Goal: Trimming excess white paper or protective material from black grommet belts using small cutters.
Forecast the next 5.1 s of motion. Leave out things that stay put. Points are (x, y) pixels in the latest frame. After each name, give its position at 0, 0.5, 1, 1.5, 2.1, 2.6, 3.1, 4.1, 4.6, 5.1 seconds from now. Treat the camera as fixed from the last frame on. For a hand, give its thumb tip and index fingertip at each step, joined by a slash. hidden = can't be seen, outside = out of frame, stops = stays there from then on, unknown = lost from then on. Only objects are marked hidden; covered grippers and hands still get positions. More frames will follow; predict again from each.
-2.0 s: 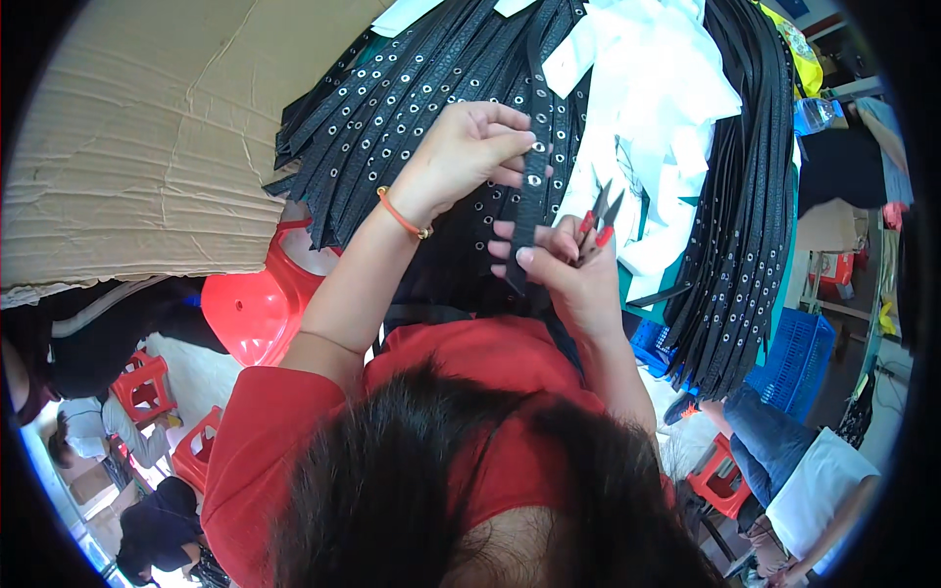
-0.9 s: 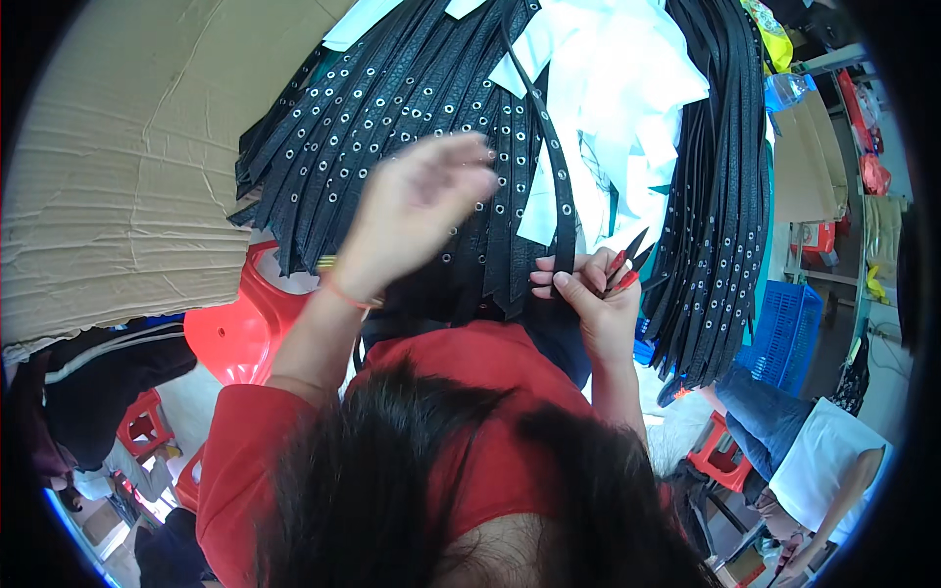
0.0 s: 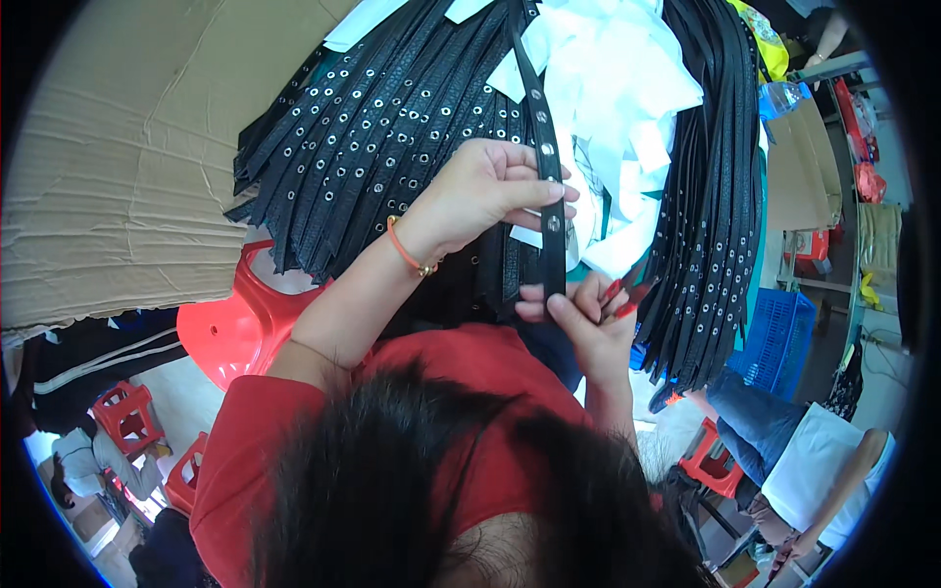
red-handled thread snips: (620, 298) (619, 398) (632, 381) (654, 347) (786, 272) (795, 355) (691, 269) (651, 224) (663, 254) (652, 235)
black grommet belt: (540, 115) (584, 154) (612, 189) (593, 305) (632, 220) (671, 195) (676, 176) (598, 210) (599, 212) (603, 203)
left hand: (562, 190)/(569, 176) (579, 35)/(585, 42) outside (679, 100)/(685, 76) (646, 237)/(640, 133) (674, 205)/(692, 196) (665, 191)/(662, 177) (644, 132)/(643, 100) (620, 156)/(609, 124) (609, 161)/(607, 149)
right hand: (555, 298)/(590, 314) (592, 390)/(606, 403) (643, 372)/(643, 390) (571, 340)/(618, 351) (682, 191)/(749, 244) (717, 251)/(759, 306) (723, 236)/(676, 301) (594, 242)/(623, 252) (627, 237)/(637, 258) (678, 210)/(643, 273)

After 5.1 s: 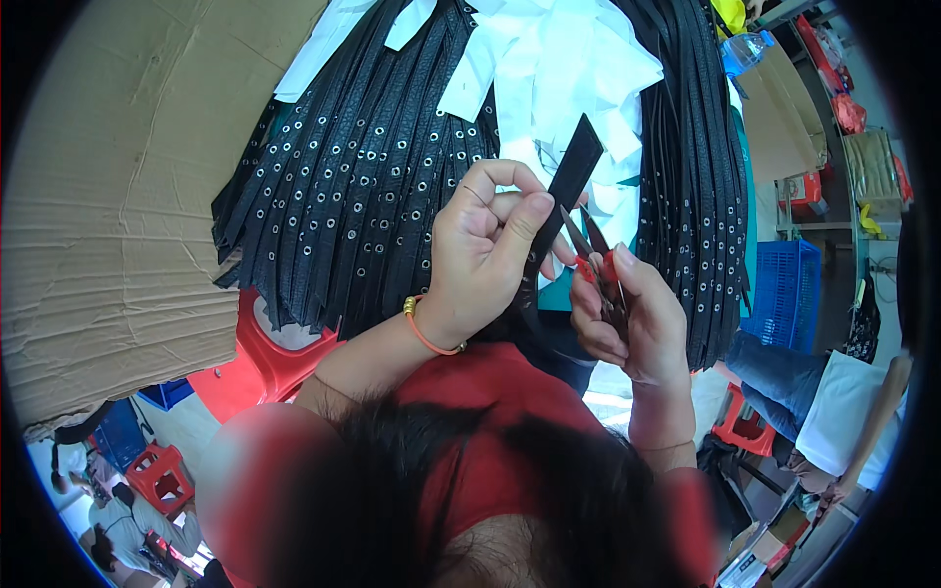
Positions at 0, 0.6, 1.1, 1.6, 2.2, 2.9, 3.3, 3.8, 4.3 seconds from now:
red-handled thread snips: (600, 269) (588, 248) (676, 175) (676, 185) (613, 259) (608, 258) (604, 247) (612, 244) (612, 236)
black grommet belt: (541, 247) (552, 225) (567, 210) (566, 225) (575, 220) (571, 225) (567, 218) (576, 221) (562, 238)
left hand: (541, 202)/(539, 186) (542, 204)/(537, 196) (549, 194)/(545, 186) (570, 189)/(566, 166) (571, 193)/(568, 180) (569, 195)/(565, 183) (561, 191)/(556, 186) (565, 197)/(563, 192) (549, 155)/(555, 140)
right hand: (626, 236)/(596, 309) (610, 219)/(593, 289) (634, 175)/(634, 201) (597, 193)/(642, 206) (636, 233)/(612, 298) (633, 234)/(610, 299) (628, 221)/(604, 288) (635, 219)/(616, 286) (573, 249)/(604, 255)

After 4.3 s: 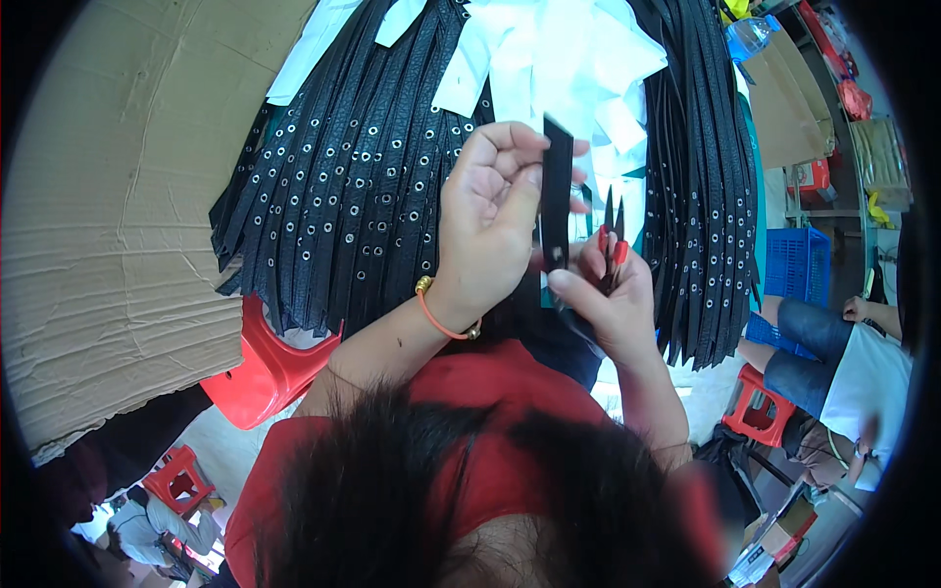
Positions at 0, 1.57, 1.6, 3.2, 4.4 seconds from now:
red-handled thread snips: (612, 247) (682, 261) (681, 251) (787, 359) (488, 245)
black grommet belt: (556, 253) (538, 171) (541, 168) (746, 49) hidden
left hand: (539, 162)/(545, 145) (426, 29)/(446, 31) (460, 59)/(481, 63) unknown
right hand: (568, 262)/(603, 268) (613, 310)/(660, 302) (609, 296)/(658, 289) (744, 367)/(766, 371) (447, 259)/(456, 258)

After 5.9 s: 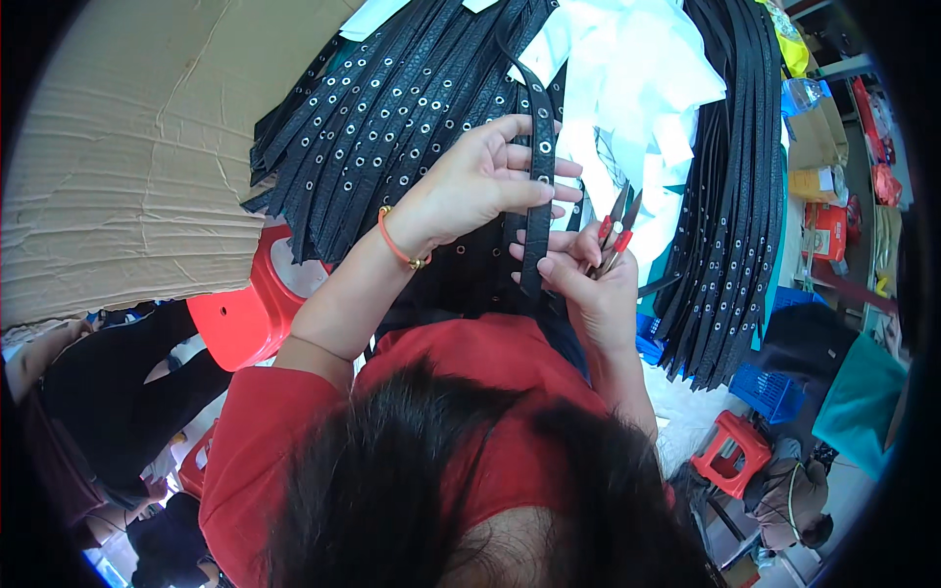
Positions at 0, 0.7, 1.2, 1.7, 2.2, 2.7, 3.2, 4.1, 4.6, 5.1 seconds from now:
red-handled thread snips: (615, 235) (644, 258) (633, 255) (631, 385) (639, 418) (671, 237) (643, 244) (623, 377) (813, 179) (801, 192)
black grommet belt: (541, 118) (571, 118) (548, 117) (596, 163) (615, 185) (625, 190) (572, 211) (610, 235) (671, 250) (649, 253)
left hand: (554, 187)/(561, 137) (586, 148)/(593, 134) (562, 191)/(566, 184) (601, 87)/(606, 87) (599, 44)/(604, 49) (600, 82)/(600, 82) (457, 241)/(484, 219) (622, 33)/(625, 23) (690, 239)/(696, 213) (709, 209)/(700, 204)
right hand: (548, 263)/(589, 257) (578, 277)/(617, 276) (566, 272)/(605, 274) (614, 380)/(619, 374) (621, 418)/(625, 415) (632, 235)/(648, 228) (586, 252)/(620, 266) (605, 371)/(616, 374) (740, 178)/(783, 199) (728, 192)/(774, 213)

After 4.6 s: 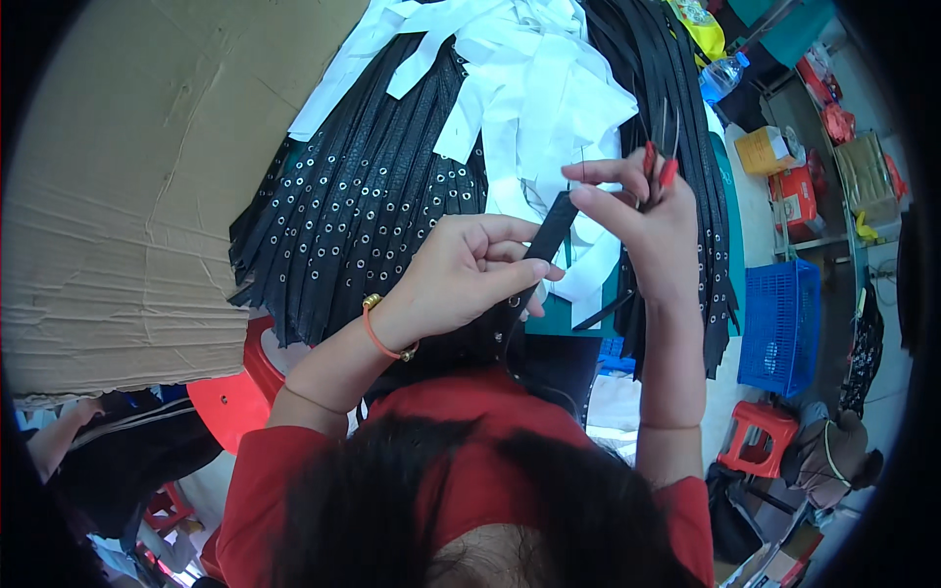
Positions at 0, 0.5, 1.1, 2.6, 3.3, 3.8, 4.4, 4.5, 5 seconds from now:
red-handled thread snips: (659, 168) (628, 188) (613, 281) (673, 190) (662, 169) (624, 256) (666, 199) (651, 195) (639, 217)
black grommet belt: (529, 276) (506, 284) (541, 279) (579, 229) (576, 235) (573, 243) (587, 230) stops
left hand: (539, 264)/(552, 240) (553, 235)/(555, 232) (561, 249)/(558, 261) (554, 218)/(568, 221) (568, 226)/(569, 214) (572, 219)/(575, 218) (578, 210)/(577, 205) (585, 219)/(583, 201) (585, 219)/(584, 213)
right hand: (583, 197)/(631, 199) (557, 217)/(604, 218) (600, 293)/(624, 274) (603, 221)/(645, 213) (625, 188)/(643, 184) (605, 265)/(641, 252) (642, 204)/(649, 210) (629, 198)/(633, 203) (618, 226)/(642, 214)

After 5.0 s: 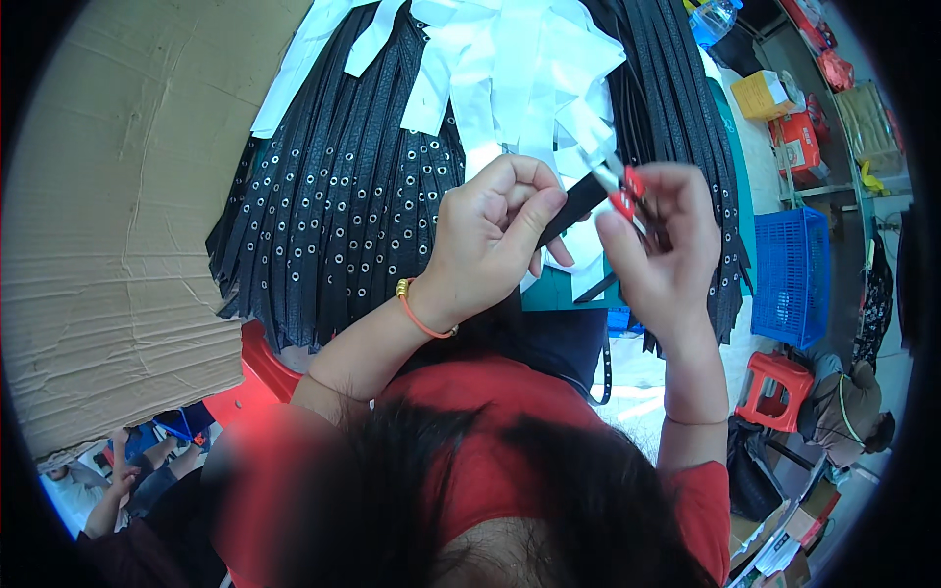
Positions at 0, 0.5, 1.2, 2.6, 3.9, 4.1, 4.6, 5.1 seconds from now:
red-handled thread snips: (628, 194) (606, 236) (646, 145) (592, 224) (649, 148) (605, 186) (674, 224) (799, 319)
black grommet belt: (568, 212) (565, 222) (571, 221) (444, 135) (562, 134) (540, 139) (540, 53) outside
left hand: (555, 201)/(555, 192) (550, 203)/(549, 196) (547, 206)/(552, 173) (350, 31)/(362, 24) (505, 69)/(521, 52) (499, 91)/(533, 82) outside unknown
right hand: (599, 209)/(633, 188) (587, 253)/(630, 238) (624, 156)/(626, 169) (531, 266)/(577, 253) (586, 159)/(612, 166) (557, 172)/(544, 135) (580, 289)/(651, 272) (766, 312)/(782, 322)

